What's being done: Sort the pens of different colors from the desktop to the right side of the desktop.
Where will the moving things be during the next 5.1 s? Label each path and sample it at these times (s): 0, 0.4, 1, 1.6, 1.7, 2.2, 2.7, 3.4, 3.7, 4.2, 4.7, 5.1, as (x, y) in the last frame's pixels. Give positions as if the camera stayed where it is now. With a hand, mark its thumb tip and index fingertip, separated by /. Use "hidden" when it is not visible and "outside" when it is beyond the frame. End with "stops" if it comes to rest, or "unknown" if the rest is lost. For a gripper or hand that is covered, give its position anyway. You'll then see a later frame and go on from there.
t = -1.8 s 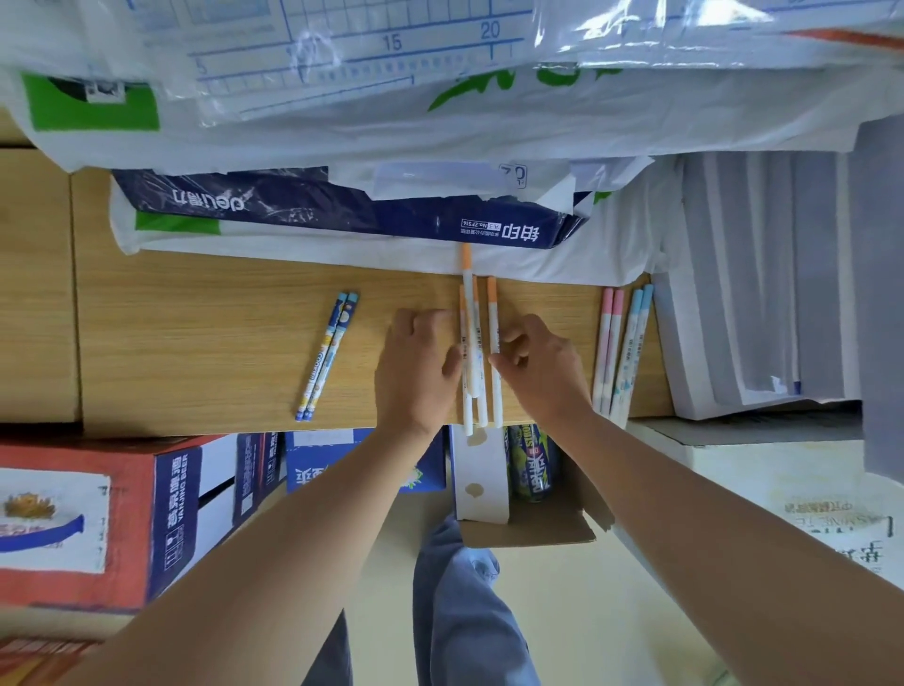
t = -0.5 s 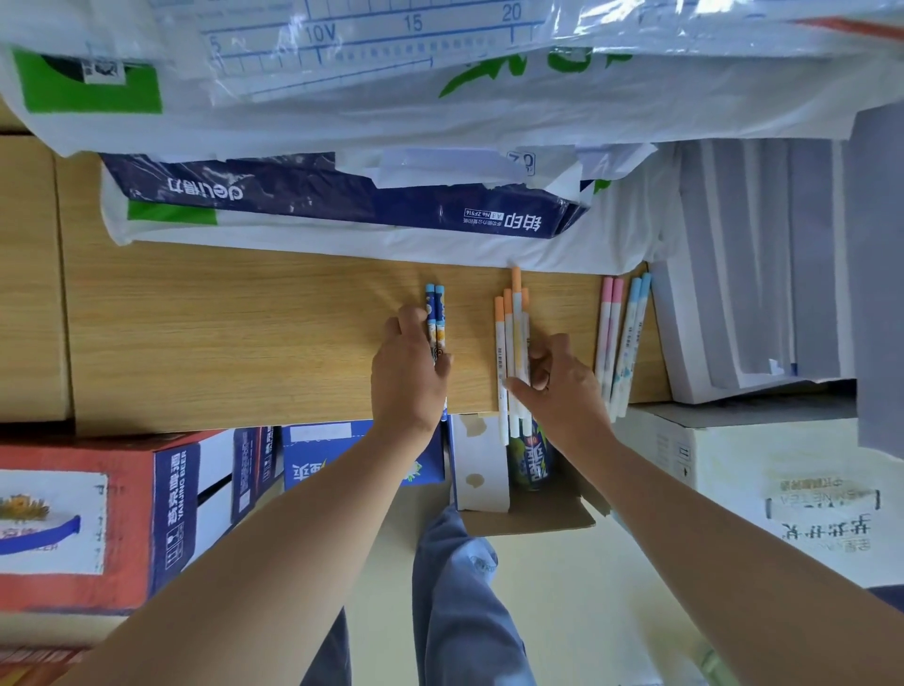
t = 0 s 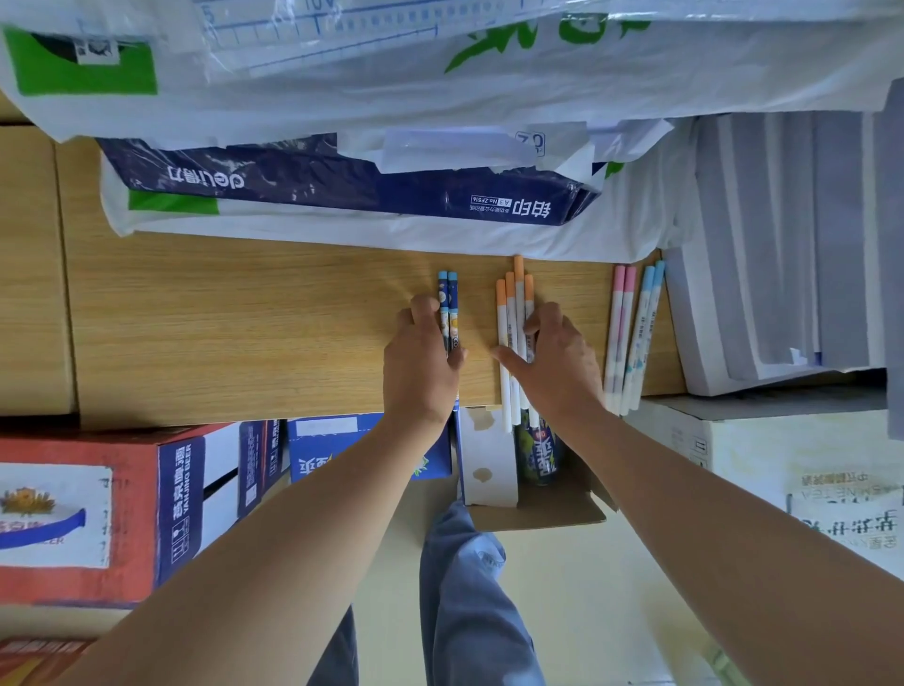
bunch of orange-capped white pens: (516, 347) (517, 345) (451, 362) hidden hidden hidden hidden hidden hidden hidden hidden hidden
left hand: (463, 343)/(437, 304) (446, 335)/(422, 308) (199, 390)/(210, 353) outside outside outside outside outside outside outside outside outside
right hand: (495, 341)/(528, 322) (501, 326)/(529, 309) (265, 384)/(279, 342) outside outside outside outside outside outside outside outside outside

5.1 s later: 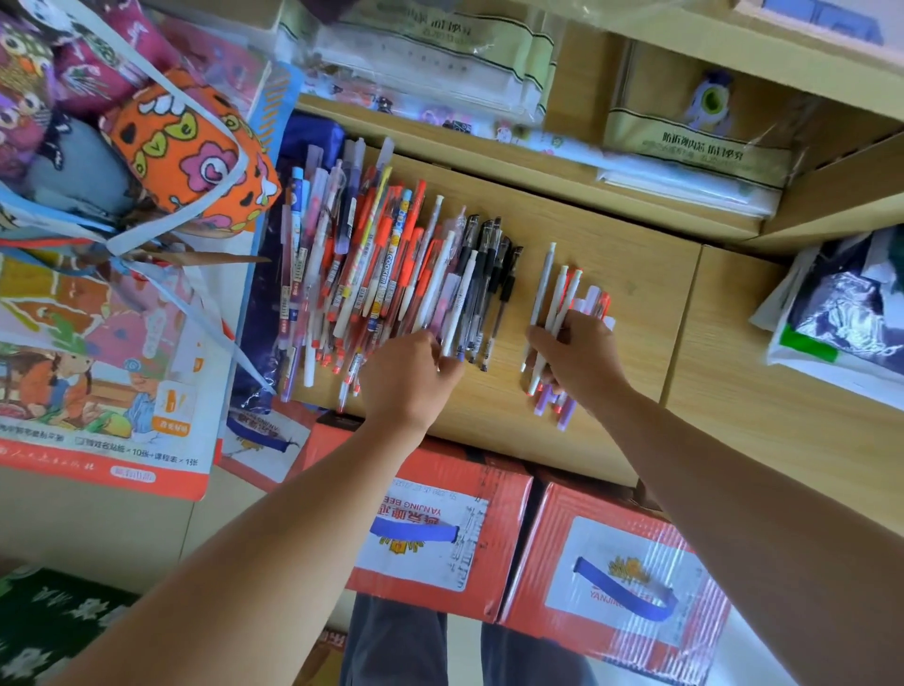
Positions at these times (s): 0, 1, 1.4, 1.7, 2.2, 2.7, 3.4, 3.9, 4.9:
bunch of thin white pens: (551, 314) (587, 328) (579, 316) (573, 316) (570, 319) (609, 338) (631, 363) (644, 370) (764, 438)
pair of grey-white pens: hidden hidden hidden hidden hidden hidden (563, 320) (559, 313) (684, 372)
bunch of black pens: (486, 291) (486, 291) (486, 291) (517, 295) (526, 294) stops
left hand: (449, 352)/(436, 363) (506, 348)/(511, 360) (462, 343)/(458, 294) (480, 352)/(494, 297) (485, 338)/(494, 301) (505, 320)/(486, 318) (548, 356)/(535, 354) (554, 341)/(537, 351) (675, 402)/(652, 384)
right hand: (536, 332)/(537, 345) (555, 327)/(559, 346) (562, 308)/(560, 343) (560, 309)/(564, 341) (558, 314)/(566, 341) (594, 329)/(588, 354) (621, 347)/(615, 377) (634, 356)/(621, 370) (758, 430)/(738, 440)

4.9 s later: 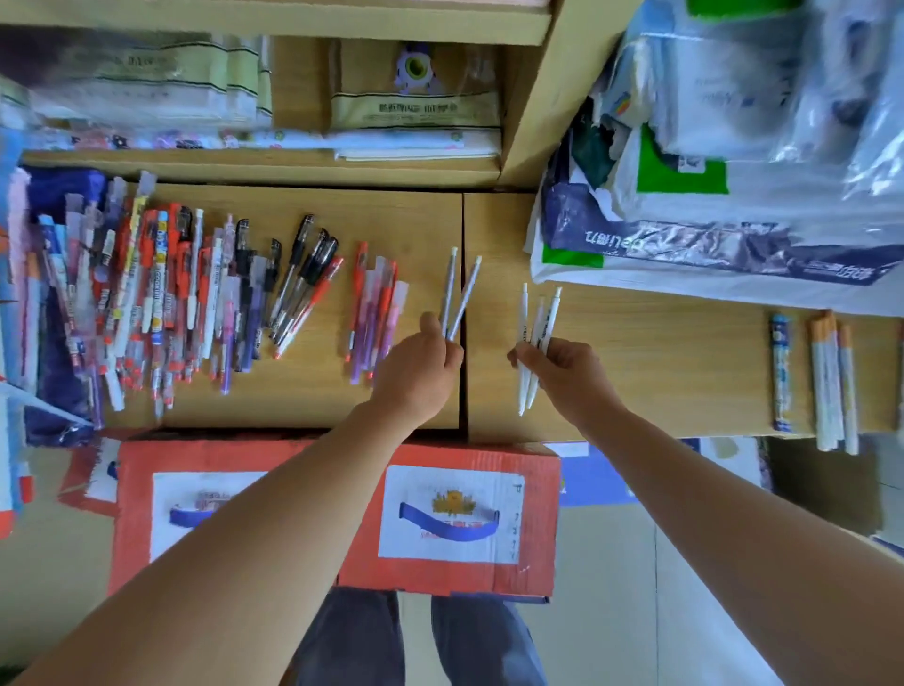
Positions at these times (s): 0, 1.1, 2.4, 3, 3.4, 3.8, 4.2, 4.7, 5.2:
bunch of thin white pens: (534, 348) (693, 381) (703, 368) stops
pair of grey-white pens: (456, 308) (604, 350) (641, 366) stops
bunch of purple pens with frosted caps: (377, 321) (377, 321) (377, 321) (377, 321) (377, 321) (370, 324) (359, 322) (350, 320) (311, 317)
left hand: (445, 336)/(432, 327) (605, 370)/(585, 376) (632, 362)/(611, 358) (446, 379)/(448, 353) (304, 380)/(316, 335) (295, 360)/(302, 325) (305, 359)/(292, 347) (293, 362)/(286, 343) (187, 356)/(188, 339)
right hand: (519, 342)/(509, 356) (681, 380)/(696, 399) (703, 358)/(716, 347) (531, 377)/(528, 346) (377, 342)/(382, 319) (374, 342)/(384, 332) (371, 335)/(378, 327) (386, 317)/(384, 310) (305, 309)/(307, 302)

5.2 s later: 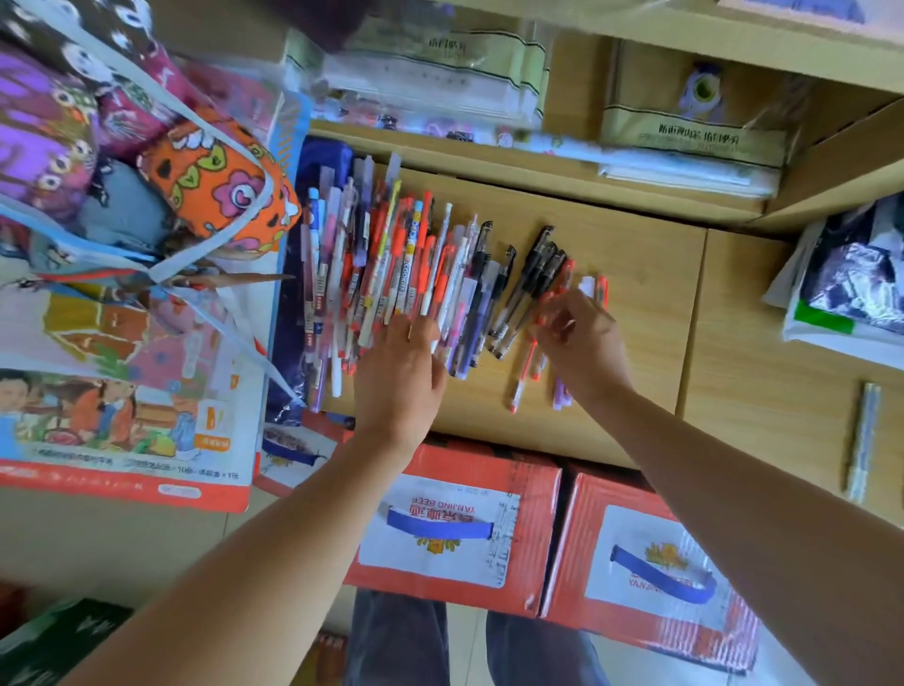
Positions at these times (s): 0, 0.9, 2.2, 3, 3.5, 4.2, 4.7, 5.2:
bunch of purple pens with frosted caps: (572, 354) (572, 354) (573, 345) (733, 391) (751, 402) (686, 289) (679, 270) (672, 270)
left hand: (425, 356)/(429, 340) (431, 350)/(435, 333) (513, 366)/(530, 343) (589, 379)/(594, 344) (630, 395)/(653, 339) (580, 360)/(592, 300) (581, 356)/(587, 287) (564, 356)/(573, 282)
right hand: (543, 327)/(546, 320) (467, 323)/(483, 337) (553, 347)/(580, 344) (711, 389)/(725, 399) (730, 403)/(749, 406) (687, 296)/(691, 277) (684, 315)/(702, 256) (694, 310)/(678, 246)

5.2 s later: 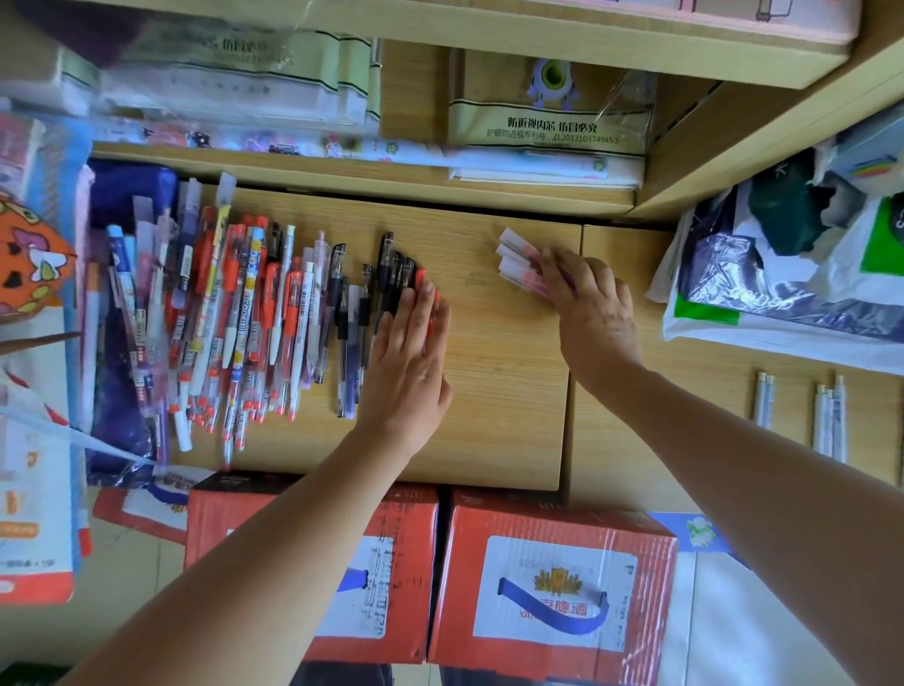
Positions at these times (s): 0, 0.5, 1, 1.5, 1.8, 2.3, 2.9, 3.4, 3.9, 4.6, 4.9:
bunch of red pens: hidden (395, 328) (395, 328) (407, 353) (414, 347) (459, 335) stops
thin white pen: hidden hidden hidden hidden hidden (316, 301) (348, 303) (290, 368) (202, 339) (197, 341) (195, 348)
left hand: (442, 376)/(437, 297) (436, 376)/(427, 295) (387, 387)/(368, 321) (346, 436)/(359, 379) (290, 419)/(294, 369) (219, 410)/(212, 348) (222, 386)/(232, 357) (283, 335)/(299, 356) (199, 340)/(217, 352) stops
right hand: (575, 313)/(549, 247) (533, 312)/(545, 252) (507, 311)/(512, 247) (414, 367)/(448, 340) (400, 351)/(426, 317) (308, 357)/(294, 321) (347, 341)/(351, 307) (310, 385)/(293, 369) (300, 291)/(314, 298) (306, 326)/(323, 274) (311, 309)/(335, 301)

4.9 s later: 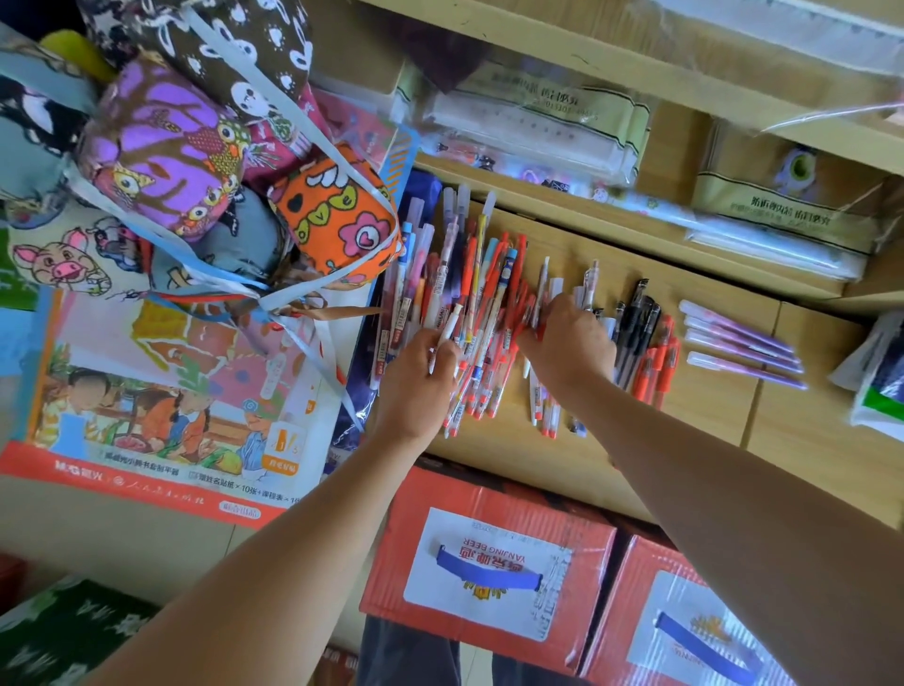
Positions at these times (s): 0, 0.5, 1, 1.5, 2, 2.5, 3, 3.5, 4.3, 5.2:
thin white pen: (444, 339) (442, 343) (503, 343) (701, 418) (841, 502) (861, 526) outside outside outside hidden
grey-white pen: (537, 311) (541, 341) (531, 388) (763, 501) outside outside outside outside outside hidden
left hand: (449, 336)/(458, 352) (451, 346)/(456, 360) (524, 361)/(520, 381) (699, 432)/(699, 451) (842, 523)/(848, 534) (876, 536)/(880, 538) outside outside (621, 467)/(616, 428) (476, 408)/(493, 353)
right hand: (529, 325)/(552, 322) (534, 327)/(554, 339) (525, 410)/(536, 405) (748, 488)/(750, 511) outside outside outside outside (722, 499)/(715, 438) (590, 348)/(603, 347)

